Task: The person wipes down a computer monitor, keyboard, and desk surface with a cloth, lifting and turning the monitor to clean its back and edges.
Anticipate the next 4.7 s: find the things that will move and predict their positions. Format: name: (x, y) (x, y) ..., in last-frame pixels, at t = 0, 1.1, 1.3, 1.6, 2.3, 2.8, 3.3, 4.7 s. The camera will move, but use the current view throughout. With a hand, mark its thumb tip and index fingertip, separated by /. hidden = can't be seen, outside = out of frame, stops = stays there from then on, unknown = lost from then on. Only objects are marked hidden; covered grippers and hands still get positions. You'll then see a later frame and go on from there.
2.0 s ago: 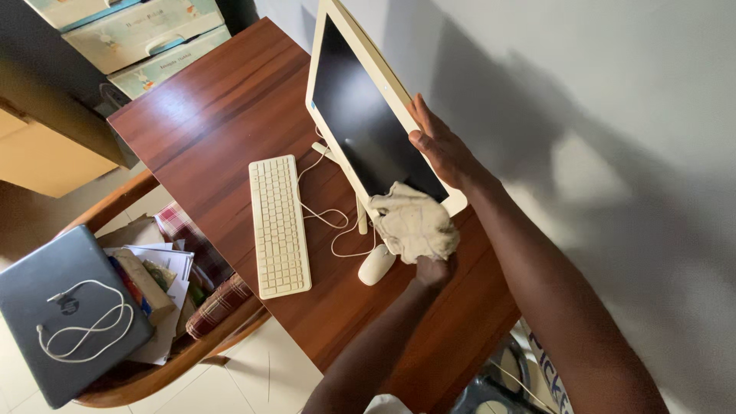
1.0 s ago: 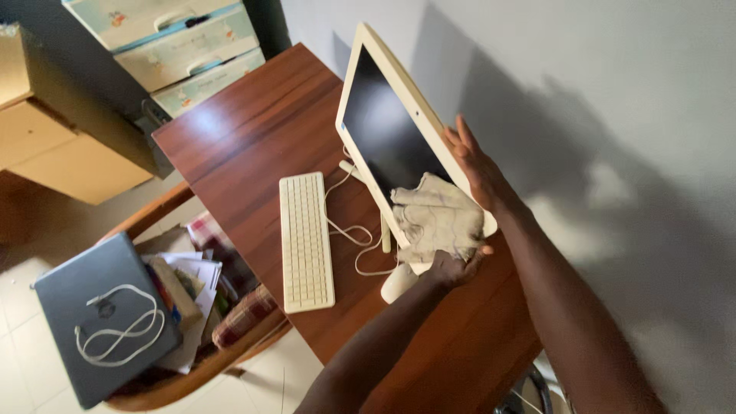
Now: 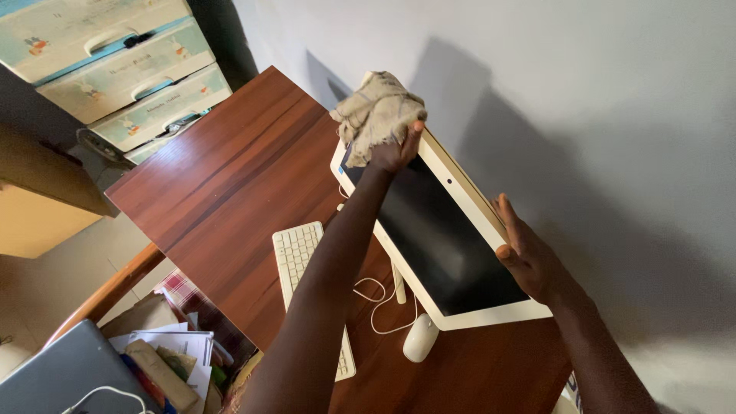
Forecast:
cream computer monitor: (431, 230) (413, 204) (414, 203) (426, 219) (440, 221) (456, 240) (440, 222) (448, 231)
beige cleaning cloth: (377, 115) (337, 179) (345, 198) (373, 241) (456, 250) (389, 156) (356, 151) (434, 331)
left hand: (422, 126)/(418, 114) (342, 162)/(348, 169) (358, 188)/(362, 195) (405, 246)/(408, 250) (525, 288)/(513, 277) (444, 163)/(435, 160) (388, 144)/(390, 155) (471, 331)/(471, 332)
right hand: (502, 251)/(508, 194) (487, 241)/(497, 197) (487, 238)/(496, 192) (491, 239)/(500, 190) (522, 242)/(506, 194) (526, 257)/(518, 200) (508, 252)/(509, 199) (509, 244)/(517, 194)

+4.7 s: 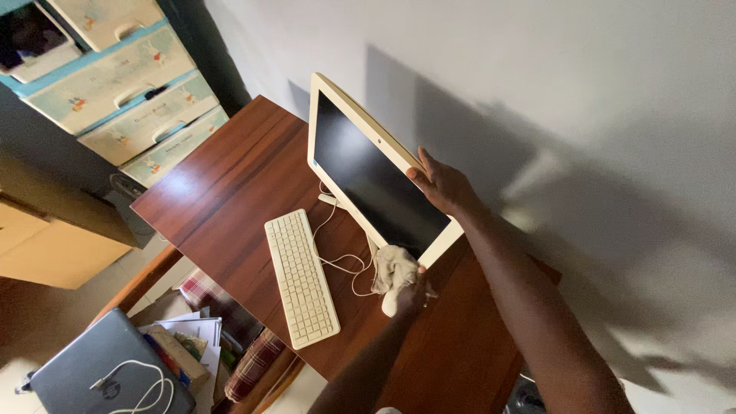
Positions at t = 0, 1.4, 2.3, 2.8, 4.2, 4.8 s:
cream computer monitor: (377, 176) (351, 199) (370, 188) (395, 194) (377, 177) (328, 182)
beige cleaning cloth: (396, 271) (455, 248) (418, 204) (361, 147) (427, 216) (384, 256)
left hand: (423, 266)/(427, 271) (286, 271)/(301, 261) (355, 227)/(363, 221) (360, 208)/(363, 204) (407, 154)/(356, 151) (348, 188)/(340, 179)
right hand: (411, 172)/(426, 147) (479, 255)/(487, 226) (408, 175)/(407, 151) (349, 126)/(350, 100) (427, 207)/(429, 178) (382, 234)/(381, 214)

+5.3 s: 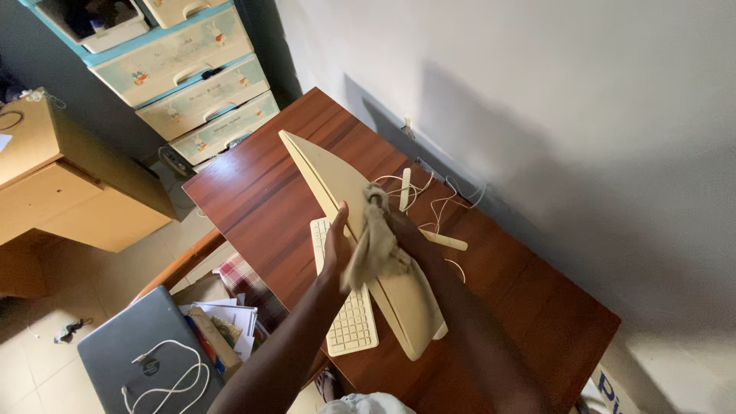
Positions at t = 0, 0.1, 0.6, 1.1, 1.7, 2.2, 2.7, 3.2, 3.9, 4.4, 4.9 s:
cream computer monitor: (366, 236) (365, 243) (364, 258) (359, 240) (357, 234) (364, 226) (372, 230) (368, 223) (364, 223) (372, 229) (369, 234)
beige cleaning cloth: (374, 239) (378, 223) (321, 204) (357, 168) (299, 153) (369, 181) (311, 164) (373, 181) (378, 219) (364, 169) (303, 172)
left hand: (341, 206)/(365, 210) (338, 206)/(364, 207) (307, 227)/(327, 224) (357, 241)/(319, 208) (355, 236)/(321, 203) (361, 235)/(326, 208) (348, 210)/(332, 202) (356, 207)/(333, 192) (351, 203)/(332, 195) (352, 202)/(333, 194) (345, 207)/(324, 200)
right hand: (375, 207)/(378, 188) (369, 209)/(374, 189) (311, 199)/(316, 175) (341, 163)/(345, 162) (294, 153)/(295, 157) (357, 183)/(358, 180) (296, 165)/(298, 154) (352, 184)/(357, 179) (360, 203)/(363, 196) (351, 171)/(355, 168) (293, 162)/(294, 152)

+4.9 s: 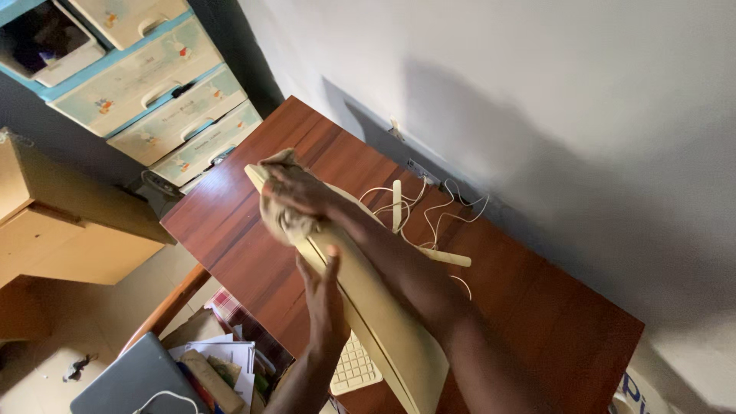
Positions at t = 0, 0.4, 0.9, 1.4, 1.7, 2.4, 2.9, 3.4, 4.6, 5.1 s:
cream computer monitor: (362, 287) (356, 276) (354, 261) (362, 267) (361, 267) (356, 260) (360, 264) (359, 255) (360, 259) (377, 300)
beige cleaning cloth: (282, 207) (362, 205) (393, 284) (418, 285) (399, 300) (410, 302) (452, 314) (434, 337) (418, 332) (346, 247)
left hand: (331, 257)/(307, 243) (352, 260)/(305, 240) (344, 243)/(311, 230) (348, 244)/(314, 228) (348, 246)/(311, 231) (348, 242)/(315, 228) (349, 241)/(315, 226) (351, 236)/(314, 222) (340, 248)/(331, 230) (320, 271)/(350, 246)
right hand: (268, 198)/(269, 185) (340, 206)/(343, 199) (369, 293)/(371, 280) (392, 299)/(395, 286) (380, 310)/(382, 295) (389, 319)/(392, 304) (417, 309)/(419, 295) (406, 332)/(409, 314) (403, 335)/(402, 319) (335, 256)/(336, 242)

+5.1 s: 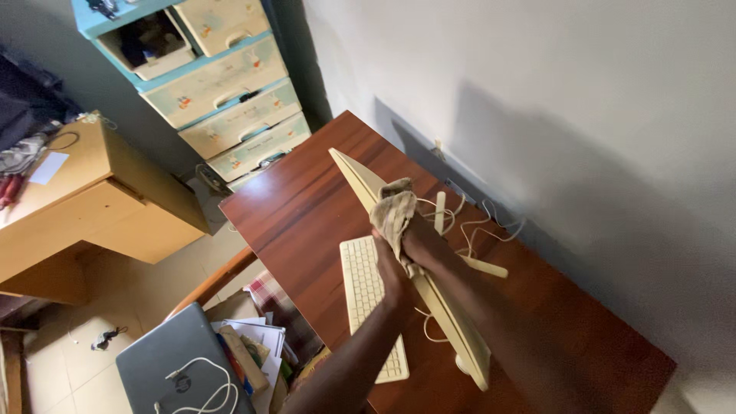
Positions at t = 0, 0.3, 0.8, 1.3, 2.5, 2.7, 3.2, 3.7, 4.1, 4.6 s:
cream computer monitor: (416, 265) (422, 272) (407, 253) (399, 232) (414, 241) (414, 239) (414, 249) (416, 241) (412, 236) (408, 232)
beige cleaning cloth: (393, 216) (359, 176) (352, 167) (420, 257) (380, 164) (403, 182) (365, 185) (437, 242) (440, 247) (432, 275)
left hand: (372, 232)/(395, 219) (380, 234)/(387, 225) (371, 225)/(395, 214) (346, 220)/(371, 209) (399, 210)/(381, 213) (397, 207)/(380, 209) (381, 207)/(390, 215) (398, 206)/(364, 195) (395, 209)/(389, 183) (394, 209)/(397, 189)
right hand: (384, 222)/(384, 213) (347, 175)/(349, 167) (351, 178)/(354, 170) (410, 265)/(404, 263) (394, 191)/(394, 187) (391, 182)/(390, 178) (371, 196)/(369, 188) (425, 256)/(424, 245) (431, 266)/(432, 253) (424, 287)/(427, 271)

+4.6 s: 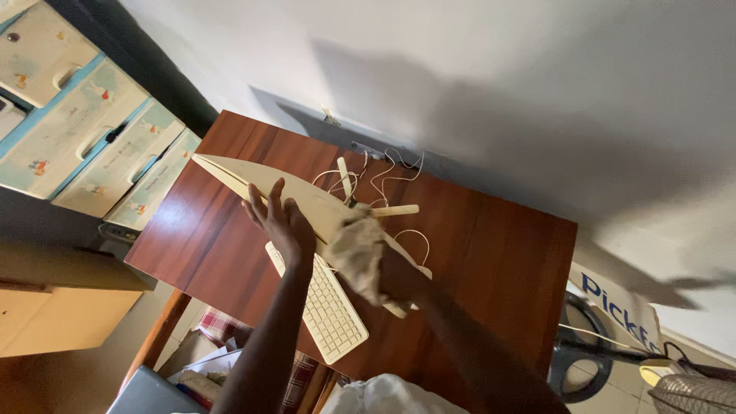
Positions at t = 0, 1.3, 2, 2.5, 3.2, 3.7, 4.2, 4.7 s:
cream computer monitor: (313, 222) (310, 223) (287, 224) (284, 227) (291, 253) (262, 261) (250, 268) (270, 260)
beige cleaning cloth: (358, 253) (423, 287) (359, 287) (319, 266) (248, 198) (196, 187) (253, 166) (357, 198)
left hand: (289, 205)/(283, 183) (287, 200)/(290, 183) (281, 209)/(281, 192) (262, 220)/(254, 200) (242, 273)/(249, 252) (280, 286)/(258, 272) (263, 296)/(254, 275) (272, 288)/(263, 267)
right hand: (353, 269)/(352, 251) (407, 287)/(412, 274) (349, 295)/(355, 264) (315, 268)/(313, 231) (243, 200)/(231, 172) (200, 198)/(196, 178) (246, 154)/(246, 140) (351, 189)/(352, 176)

